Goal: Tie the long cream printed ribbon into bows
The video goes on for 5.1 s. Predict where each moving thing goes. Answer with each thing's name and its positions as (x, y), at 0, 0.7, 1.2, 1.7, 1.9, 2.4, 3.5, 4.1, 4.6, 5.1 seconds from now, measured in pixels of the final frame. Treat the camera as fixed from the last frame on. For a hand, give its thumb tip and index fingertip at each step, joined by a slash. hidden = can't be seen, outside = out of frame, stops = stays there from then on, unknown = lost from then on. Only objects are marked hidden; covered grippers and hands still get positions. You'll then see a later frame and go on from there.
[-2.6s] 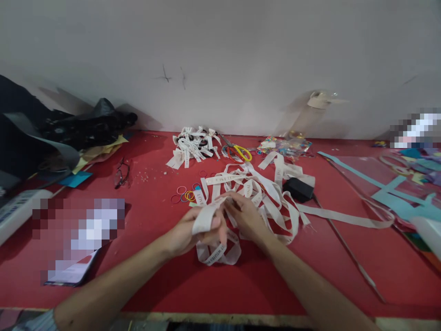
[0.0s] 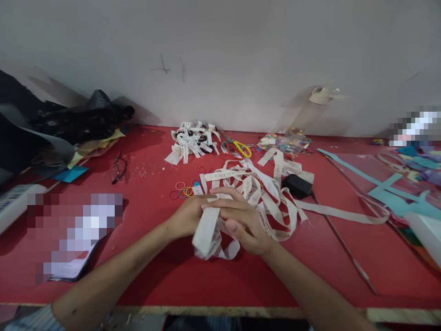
long cream printed ribbon: (207, 224) (209, 217) (201, 199) (205, 207) (206, 199) (220, 198) (225, 206) (224, 207) (220, 215) (220, 216)
left hand: (220, 217)/(221, 222) (224, 225)/(233, 229) (206, 185)/(225, 203) (217, 199)/(227, 221) (213, 192)/(219, 218) (218, 192)/(208, 208) (223, 199)/(220, 213) (219, 211)/(221, 216) (222, 210)/(224, 214) (222, 208)/(226, 211)
right hand: (226, 223)/(204, 216) (224, 203)/(209, 201) (214, 208)/(211, 213) (223, 195)/(221, 201) (229, 188)/(227, 194) (246, 181)/(245, 186) (236, 190)/(235, 199) (229, 194)/(229, 201) (223, 196)/(222, 205) (221, 197)/(221, 206)

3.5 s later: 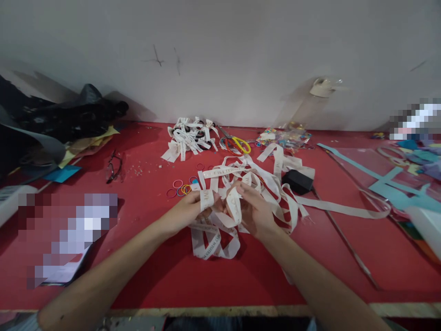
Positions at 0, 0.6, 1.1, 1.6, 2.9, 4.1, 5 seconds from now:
long cream printed ribbon: (224, 204) (223, 205) (219, 213) (219, 214) stops
left hand: (222, 197)/(219, 211) (218, 209)/(220, 214) (221, 207)/(223, 212) (221, 206)/(225, 209) (220, 210)/(227, 213) stops
right hand: (235, 187)/(234, 196) (228, 191)/(228, 198) (222, 193)/(221, 203) (220, 194)/(220, 204) (217, 197)/(218, 206) stops

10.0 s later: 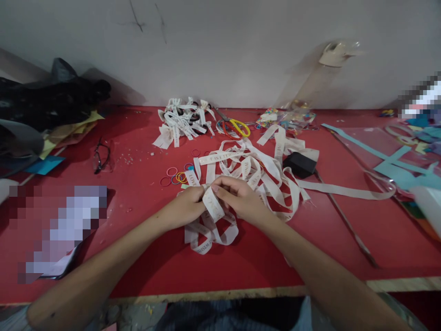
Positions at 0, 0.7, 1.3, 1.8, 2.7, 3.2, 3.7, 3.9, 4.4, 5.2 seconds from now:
left hand: (215, 199)/(219, 205) (214, 200)/(213, 211) (212, 202)/(214, 211) (212, 203)/(217, 208) (210, 205)/(211, 213) (209, 206)/(210, 214) (210, 206)/(213, 214) (210, 207)/(212, 215) (209, 205)/(210, 214) (213, 196)/(214, 206)

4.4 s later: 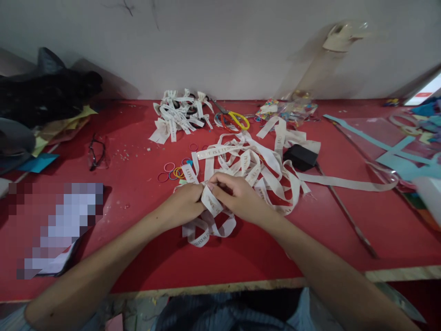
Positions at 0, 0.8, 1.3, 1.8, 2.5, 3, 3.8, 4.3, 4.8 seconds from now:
long cream printed ribbon: (211, 201) (214, 207) (199, 181) (208, 194) (204, 186) (207, 190) (208, 187) (204, 186) (202, 181)
left hand: (207, 200)/(209, 209) (212, 191)/(213, 201) (204, 180)/(208, 185) unknown
right hand: (209, 186)/(210, 194) (213, 177)/(215, 191) (205, 186)/(205, 188) (214, 184)/(197, 187) (206, 197)/(207, 201) (204, 210)/(217, 213) (213, 183)/(216, 194) (219, 169)/(217, 173) (207, 192)/(202, 189)

